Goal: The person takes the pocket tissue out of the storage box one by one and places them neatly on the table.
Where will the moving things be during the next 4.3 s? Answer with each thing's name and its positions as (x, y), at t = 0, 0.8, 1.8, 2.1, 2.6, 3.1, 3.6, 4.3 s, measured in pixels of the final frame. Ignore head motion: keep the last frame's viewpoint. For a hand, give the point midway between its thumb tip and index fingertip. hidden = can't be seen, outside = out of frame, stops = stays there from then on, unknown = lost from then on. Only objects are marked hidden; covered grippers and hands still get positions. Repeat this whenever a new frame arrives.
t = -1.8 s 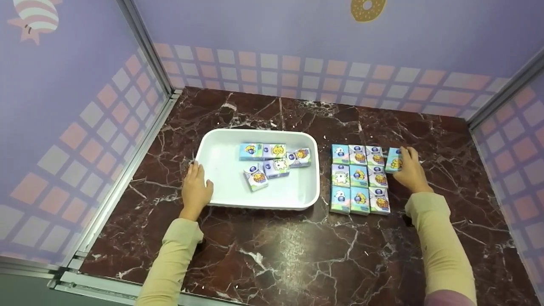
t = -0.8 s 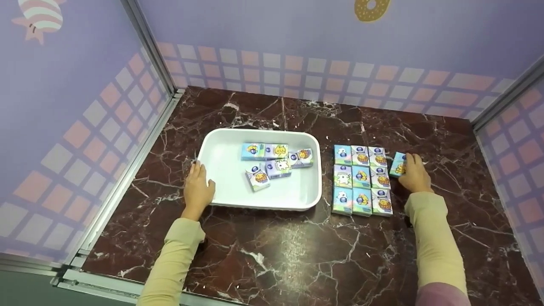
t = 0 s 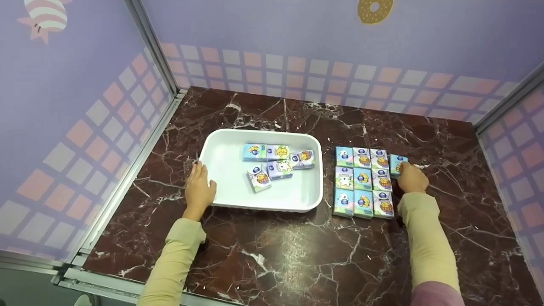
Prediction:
right hand: (398, 168) (387, 152) (314, 149) (303, 156) (301, 158) (302, 158) (299, 157) (290, 163)

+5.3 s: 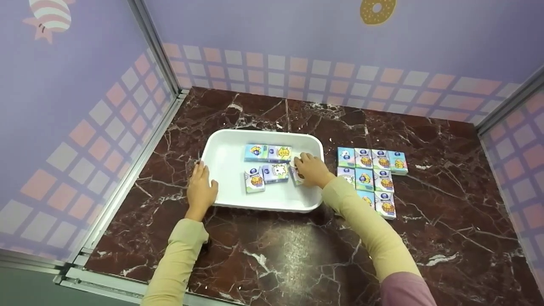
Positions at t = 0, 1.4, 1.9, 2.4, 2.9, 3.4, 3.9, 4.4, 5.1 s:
purple tissue pack with orange cartoon: (298, 173) (323, 162) (344, 164) (367, 167) (389, 173) (401, 180) stops
right hand: (296, 166) (319, 158) (343, 161) (366, 164) (391, 170) (404, 176) (401, 178) (397, 179) (393, 173)

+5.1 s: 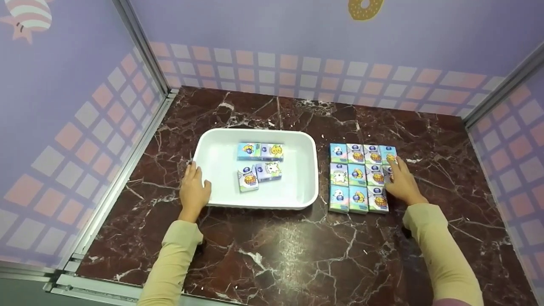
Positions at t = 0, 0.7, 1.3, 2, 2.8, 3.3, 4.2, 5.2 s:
right hand: (385, 167) (362, 157) (332, 154) (301, 158) (283, 165) (275, 165) (275, 174) (273, 169)

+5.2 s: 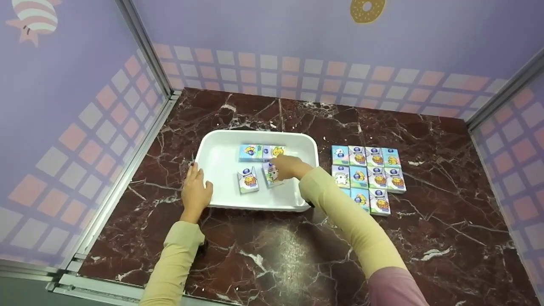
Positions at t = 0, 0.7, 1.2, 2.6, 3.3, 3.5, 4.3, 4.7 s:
purple tissue pack with white cartoon: (273, 173) (272, 174) (272, 174) (281, 162) (290, 161) (293, 161) (320, 160) (342, 161)
right hand: (274, 171) (274, 170) (272, 171) (283, 160) (290, 157) (293, 157) (318, 156) (342, 157)

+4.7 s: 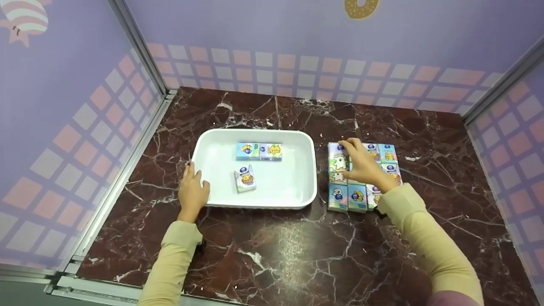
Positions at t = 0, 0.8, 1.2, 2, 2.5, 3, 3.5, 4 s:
purple tissue pack with white cartoon: (338, 158) (376, 165) (389, 174) (394, 192) (395, 196) stops
right hand: (338, 154) (375, 162) (389, 171) (394, 186) (395, 190) (395, 194) (391, 187) (361, 181)

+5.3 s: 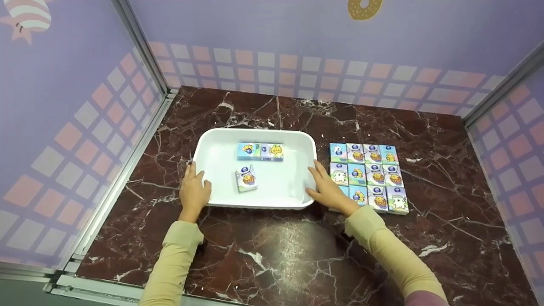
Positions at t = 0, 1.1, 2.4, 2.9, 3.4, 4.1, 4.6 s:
blue and green tissue pack: (248, 150) (248, 150) (248, 150) (249, 151) (249, 150) (257, 157) (268, 164)
purple tissue pack with yellow cartoon: (272, 151) (272, 151) (272, 151) (272, 151) (272, 151) (280, 153) (292, 156)
purple tissue pack with orange cartoon: (246, 178) (246, 178) (246, 178) (246, 178) (246, 178) (250, 184) (255, 192)
left hand: (202, 172) (204, 169) (238, 148) (243, 151) (245, 153) (254, 162) (264, 170)

